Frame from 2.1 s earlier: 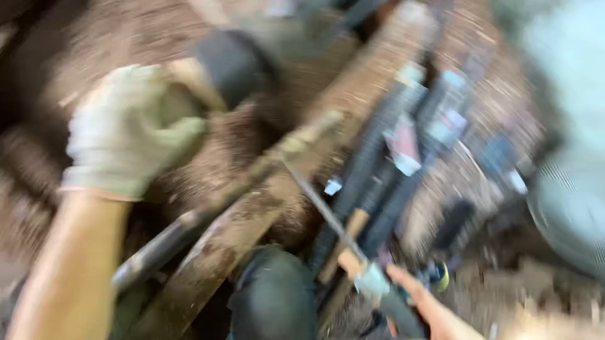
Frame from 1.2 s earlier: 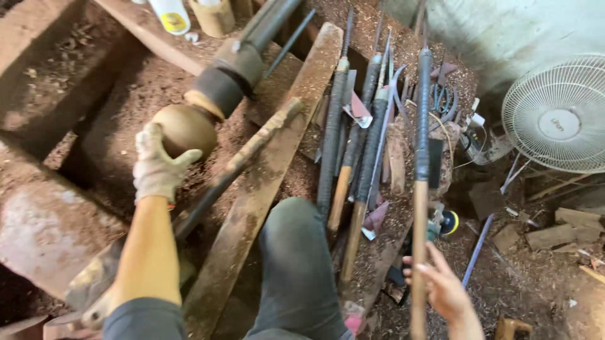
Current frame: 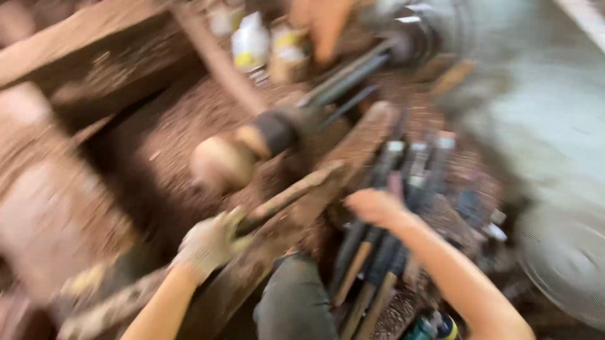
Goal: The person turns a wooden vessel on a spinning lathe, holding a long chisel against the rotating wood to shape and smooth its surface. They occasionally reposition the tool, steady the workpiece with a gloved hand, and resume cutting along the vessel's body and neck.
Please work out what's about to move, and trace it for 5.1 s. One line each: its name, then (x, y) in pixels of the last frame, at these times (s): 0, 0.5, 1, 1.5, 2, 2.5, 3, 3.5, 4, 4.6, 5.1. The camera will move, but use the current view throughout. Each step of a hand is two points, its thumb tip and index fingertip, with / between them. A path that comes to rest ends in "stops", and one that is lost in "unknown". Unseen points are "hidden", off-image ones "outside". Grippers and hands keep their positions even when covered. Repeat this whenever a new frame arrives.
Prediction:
flat steel scraper with pointed tip: hidden hidden (296, 197) (281, 188) (279, 186) (279, 185) (280, 187) (286, 174) (288, 172) (277, 189) (277, 188)
notched tool rest bar with holes: (222, 236) (213, 252) stops
left hand: (248, 242)/(238, 208) (278, 205)/(266, 188) (275, 182)/(276, 183) (262, 158)/(270, 164) (257, 159)/(265, 163) stops
right hand: (360, 210)/(352, 204) (366, 201)/(367, 189) (294, 204)/(288, 180) (292, 205)/(288, 186) (287, 201)/(282, 182) (285, 199)/(282, 183) (289, 200)/(284, 183) (300, 182)/(292, 170) (303, 180)/(293, 169) (285, 205)/(282, 187) (285, 202)/(282, 185)

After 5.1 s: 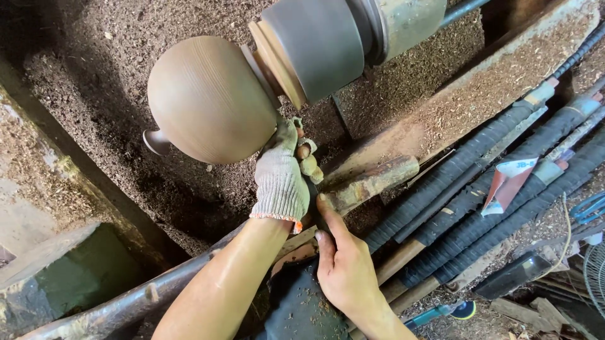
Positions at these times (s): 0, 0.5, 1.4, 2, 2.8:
flat steel scraper with pointed tip: (314, 200) (317, 196) (324, 184) (334, 172) (327, 192)
left hand: (290, 121)/(300, 134) (289, 117)/(300, 131) (279, 118)/(285, 122) (280, 118)/(288, 123) (293, 123)/(301, 133)
right hand: (320, 234)/(323, 198) (323, 231)/(327, 195) (330, 211)/(325, 185) (345, 200)/(339, 169) (326, 228)/(324, 191)

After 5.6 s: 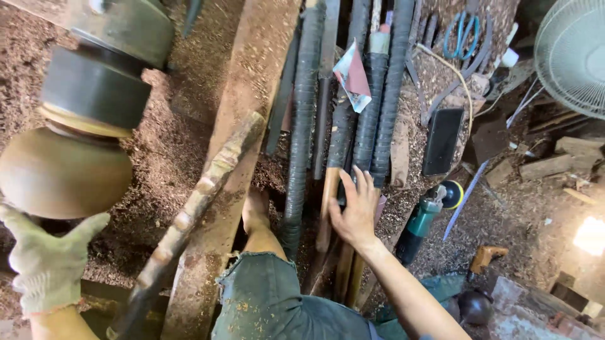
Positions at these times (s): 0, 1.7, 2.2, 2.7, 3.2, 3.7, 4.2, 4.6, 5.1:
narrow dark flat steel chisel: hidden (348, 153) (348, 153) (348, 153) (350, 147) (351, 160) (118, 229) (79, 225) (64, 219)
left hand: (95, 220)/outside (27, 231)/outside unknown
right hand: (335, 201)/(346, 173) (294, 178)/(309, 181) (298, 183)/(299, 176) (337, 194)/(335, 169) (346, 172)/(360, 152) (355, 220)/(346, 202) (245, 224)/(231, 199) (207, 224)/(188, 199) (192, 217)/(170, 199)

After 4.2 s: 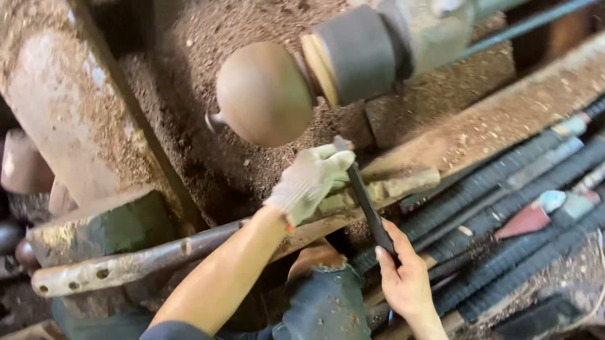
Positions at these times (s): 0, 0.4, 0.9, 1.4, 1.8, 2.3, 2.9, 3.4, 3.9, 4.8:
narrow dark flat steel chisel: (365, 203) (324, 168) (309, 151) (317, 153) (321, 155) (321, 157) (315, 152) (316, 149) (320, 152) (525, 245)
left hand: (351, 159)/(348, 154) (322, 131)/(332, 135) (316, 120)/(326, 125) (319, 120)/(325, 126) (326, 126)/(327, 125) (327, 128)/(325, 125) (326, 127)/(330, 131) (328, 122)/(332, 124) (329, 125)/(331, 131) unknown
right hand: (378, 251)/(385, 223) (356, 227)/(361, 197) (348, 211)/(347, 184) (358, 216)/(360, 189) (359, 213)/(358, 188) (354, 219)/(356, 193) (347, 209)/(348, 185) (349, 210)/(347, 185) (351, 214)/(352, 189) (451, 264)/(471, 255)

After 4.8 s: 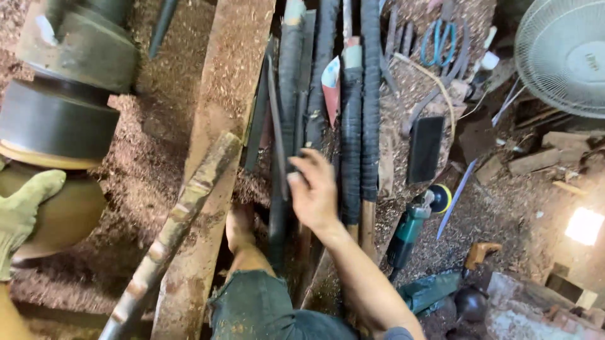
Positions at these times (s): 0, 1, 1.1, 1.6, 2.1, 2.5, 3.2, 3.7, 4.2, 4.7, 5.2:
wide dark flat steel scraper: hidden hidden (209, 192) (159, 206) (152, 202) (159, 200) (160, 198) (163, 192) (142, 194) (130, 186) (143, 199)
notched tool rest bar with holes: (132, 297) (90, 334) (97, 333) (101, 337) stops
right hand: (297, 175)/(301, 154) (299, 223)/(296, 213) (252, 228)/(248, 214) (228, 221)/(219, 199) (214, 209)/(200, 189) (217, 210)/(200, 190) (214, 209)/(199, 189) (212, 206)/(196, 186) (192, 204)/(172, 186) (192, 191)/(172, 173) (203, 206)/(183, 186)

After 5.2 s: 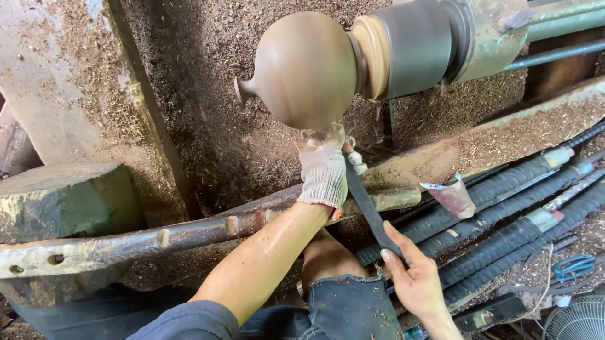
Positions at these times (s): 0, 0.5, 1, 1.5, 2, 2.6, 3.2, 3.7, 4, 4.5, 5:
wide dark flat steel scraper: (366, 205) (361, 213) (368, 211) (380, 207) (363, 216) (376, 196) (387, 185) (392, 184) (397, 181) (398, 177) (390, 181)
notched tool rest bar with holes: (199, 232) (199, 232) (199, 232) (199, 232) (184, 223) (224, 218) stops
left hand: (341, 124)/(340, 132) (328, 137)/(331, 145) (342, 136)/(341, 139) (348, 131)/(347, 136) (233, 257)/(180, 233) (332, 127)/(340, 127) (337, 121)/(352, 122) (339, 116)/(349, 121) (354, 110)/(354, 118) (346, 96)/(353, 106) (341, 103)/(341, 105)
right hand: (385, 254)/(388, 225) (379, 260)/(379, 230) (386, 263)/(387, 232) (402, 260)/(405, 230) (398, 283)/(398, 252) (411, 242)/(404, 209) (415, 229)/(410, 200) (420, 230)/(418, 200) (427, 228)/(427, 198) (430, 225)/(430, 195) (419, 226)/(419, 197)

